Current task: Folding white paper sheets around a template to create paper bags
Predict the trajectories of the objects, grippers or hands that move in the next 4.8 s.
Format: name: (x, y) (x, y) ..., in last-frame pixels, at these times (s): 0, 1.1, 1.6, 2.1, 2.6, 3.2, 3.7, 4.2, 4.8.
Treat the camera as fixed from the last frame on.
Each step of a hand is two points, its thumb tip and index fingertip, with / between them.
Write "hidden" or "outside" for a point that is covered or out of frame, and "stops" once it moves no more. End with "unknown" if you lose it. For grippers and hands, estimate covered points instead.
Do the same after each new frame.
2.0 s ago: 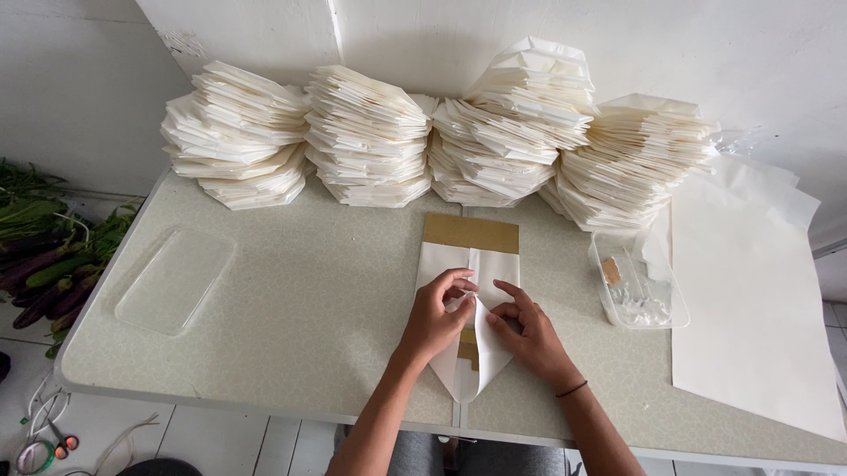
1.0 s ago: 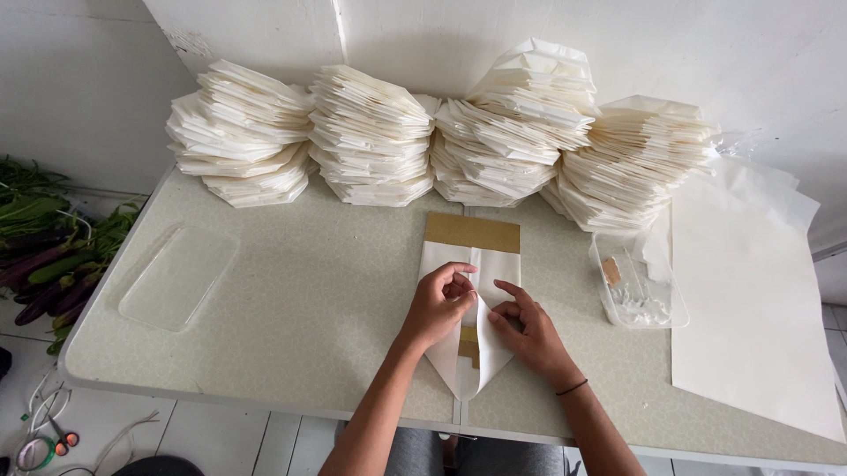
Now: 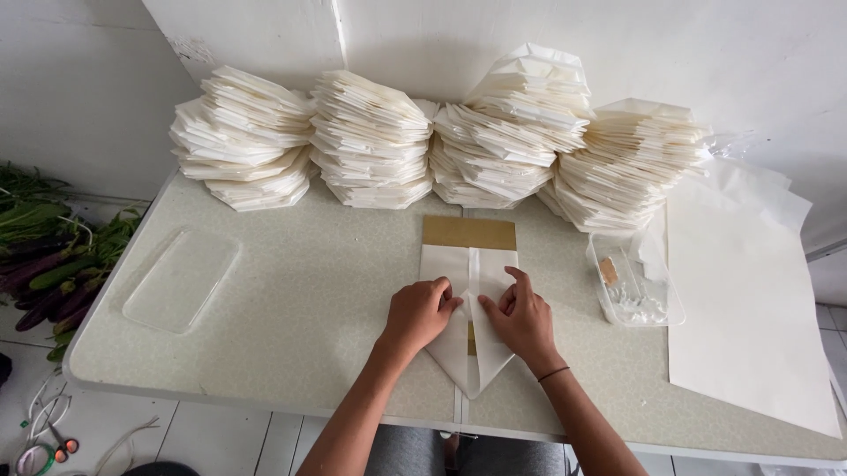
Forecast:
left hand: (456, 301)/(448, 301) (464, 300)/(459, 306) (468, 294)/(460, 296) (462, 294)/(461, 295) (462, 314)/(468, 293) (463, 316)/(469, 287) (464, 315)/(468, 285) (468, 324)/(457, 260) (468, 325)/(457, 262)
right hand: (483, 299)/(506, 273) (485, 309)/(493, 272) (478, 301)/(492, 272) (473, 294)/(495, 271) (479, 294)/(497, 270) (485, 405)/(509, 347) (446, 454)/(474, 391) (424, 418)/(428, 358) (447, 464)/(451, 400)

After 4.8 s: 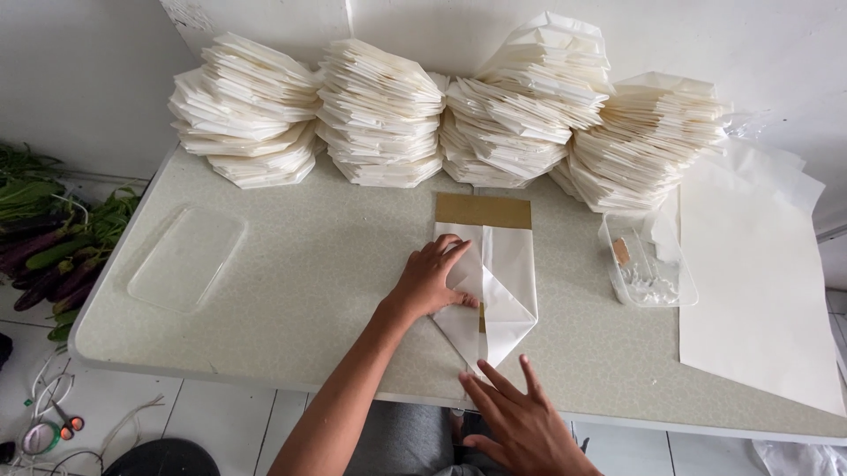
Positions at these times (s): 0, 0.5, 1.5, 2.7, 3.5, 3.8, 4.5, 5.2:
white paper bag: (486, 294) (485, 293) (486, 325) (483, 340) (483, 334) stops
gold cardboard template: (483, 212) (483, 212) (490, 236) (483, 253) stops
left hand: (478, 306)/(467, 242) (481, 304)/(467, 253) (470, 423)/(466, 322) (465, 413)/(472, 407) (470, 377)/(464, 386) (468, 376)/(465, 385) (453, 395)/(464, 375) (454, 401)/(465, 378)
right hand: (460, 442)/(463, 380) (489, 336)/(495, 287) (490, 432)/(501, 334) (501, 421)/(504, 395) (489, 381)/(516, 335) (487, 376)/(502, 345) (489, 384)/(485, 373) (477, 397)/(477, 373)

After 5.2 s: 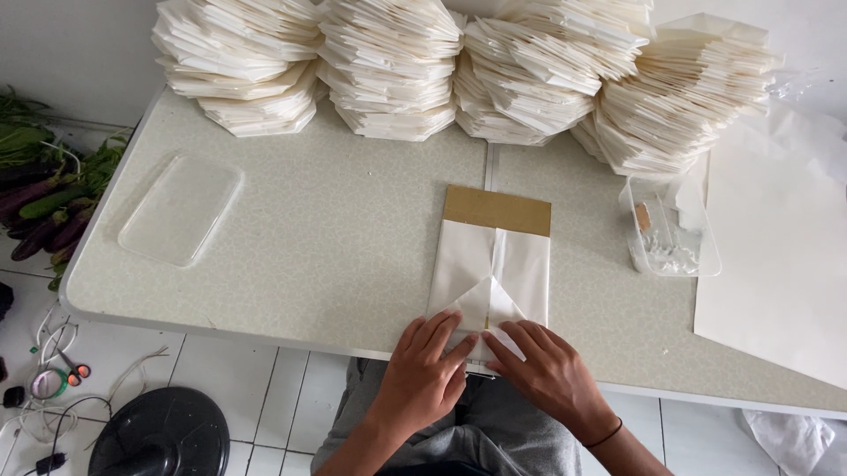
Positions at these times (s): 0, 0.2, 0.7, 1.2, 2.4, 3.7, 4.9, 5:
left hand: (461, 363)/(474, 341) (461, 364)/(473, 340) (462, 365)/(474, 341) (462, 361)/(473, 340) (480, 334)/(475, 322) (475, 318)/(479, 289) (492, 334)/(471, 327) (488, 325)/(468, 336)
right hand: (486, 360)/(487, 336) (489, 362)/(490, 336) (488, 363)/(492, 332) (495, 355)/(495, 326) (508, 326)/(504, 288) (527, 346)/(478, 341) (482, 333)/(492, 288) (496, 339)/(497, 302)

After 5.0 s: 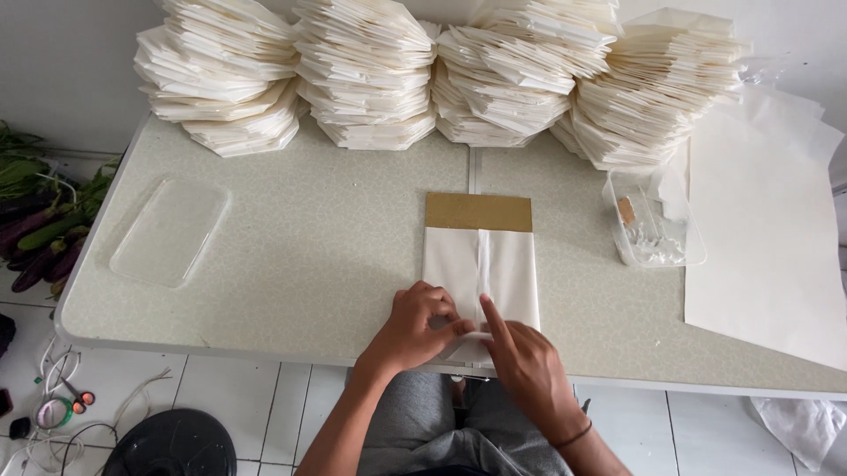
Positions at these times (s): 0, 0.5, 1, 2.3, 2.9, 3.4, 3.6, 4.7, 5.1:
white paper bag: (482, 292) (486, 293) (485, 292) (482, 291) (490, 293) (487, 292) (485, 292) (485, 184) (470, 161)
gold cardboard template: (479, 213) (479, 213) (479, 213) (481, 206) (497, 211) (497, 211) (497, 211) (412, 127) (393, 116)
left hand: (476, 326)/(459, 338) (472, 357)/(468, 312) (466, 344)/(470, 297) (474, 349)/(480, 306) (480, 347)/(481, 304) (478, 348)/(477, 307) (476, 348)/(476, 309) (400, 150)/(399, 148) (383, 141)/(384, 140)
right hand: (487, 339)/(484, 302) (462, 400)/(485, 338) (482, 382)/(520, 324) (496, 244)/(526, 202) (507, 335)/(543, 294) (502, 331)/(546, 287) (502, 333)/(545, 292) (561, 194)/(596, 154) (524, 188)/(543, 159)

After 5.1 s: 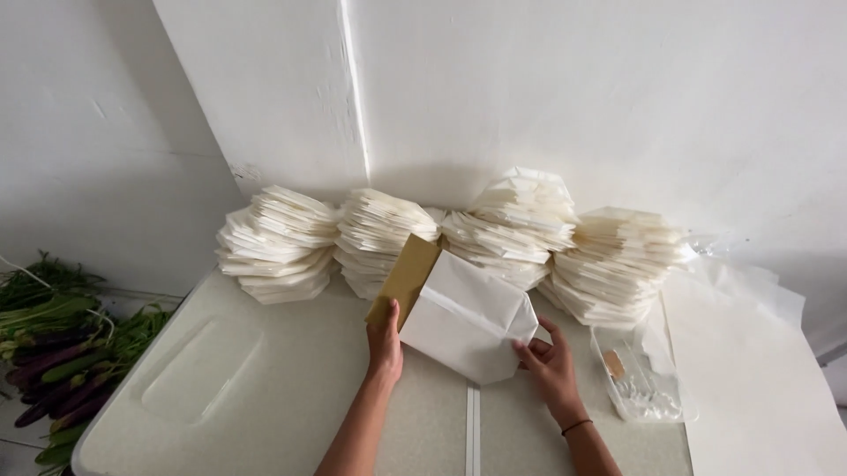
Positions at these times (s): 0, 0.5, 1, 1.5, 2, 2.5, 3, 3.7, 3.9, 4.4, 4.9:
white paper bag: (468, 317) (467, 314) (483, 321) (546, 335) (579, 318) (513, 303) (528, 284) (498, 300) (489, 318) (493, 334) (503, 332)
gold cardboard template: (405, 280) (405, 280) (399, 294) (400, 308) (443, 383) (456, 397) stops
left hand: (396, 299)/(397, 298) (396, 300)/(397, 298) (360, 300)/(367, 301) (340, 297)/(342, 295) (414, 316)/(402, 298) (484, 363)/(487, 360) (475, 348)/(478, 336) (445, 330)/(450, 319) (456, 336)/(469, 338) (465, 348)/(462, 341) (475, 355)/(480, 353)
right hand: (516, 342)/(532, 318) (519, 341)/(534, 319) (537, 340)/(552, 315) (617, 356)/(628, 311) (623, 345)/(627, 307) (547, 338)/(565, 321) (525, 341)/(535, 328) (517, 344)/(579, 326) (502, 356)/(535, 359) (519, 352)/(527, 334) (494, 363)/(500, 350)

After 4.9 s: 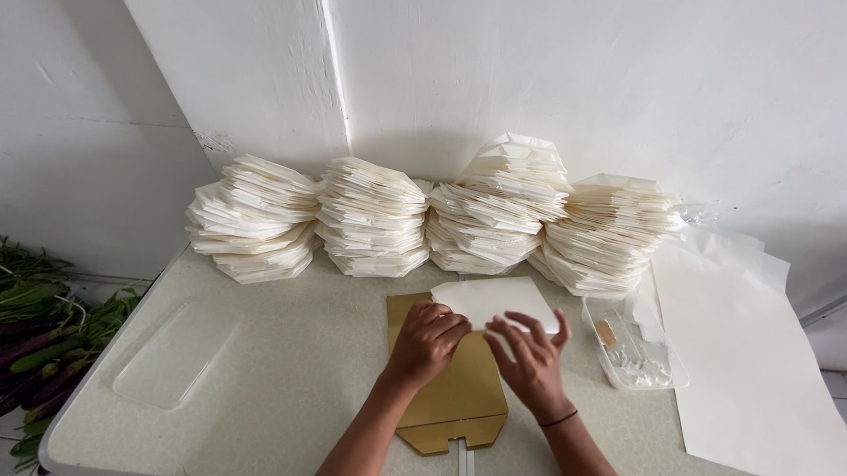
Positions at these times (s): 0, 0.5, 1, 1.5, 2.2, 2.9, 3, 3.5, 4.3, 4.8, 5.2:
white paper bag: (494, 304) (502, 310) (501, 312) (466, 303) (457, 296) (478, 305) (481, 304) (481, 313) stops
left hand: (466, 329)/(471, 327) (476, 330)/(478, 331) (471, 330)/(477, 329) (454, 322)/(461, 321) (430, 311)/(438, 312) (461, 324)/(456, 320) (455, 321)/(455, 319) (473, 332)/(473, 336) (471, 333)/(472, 336) (470, 332)/(477, 339) (472, 329)/(469, 334)
right hand: (485, 337)/(491, 323) (487, 332)/(490, 324) (483, 333)/(482, 332) (500, 326)/(503, 317) (547, 316)/(564, 296) (516, 327)/(528, 321) (520, 326)/(537, 315) (504, 338)/(509, 340) (487, 341)/(502, 336) (494, 342)/(500, 344) (500, 341)/(506, 347)

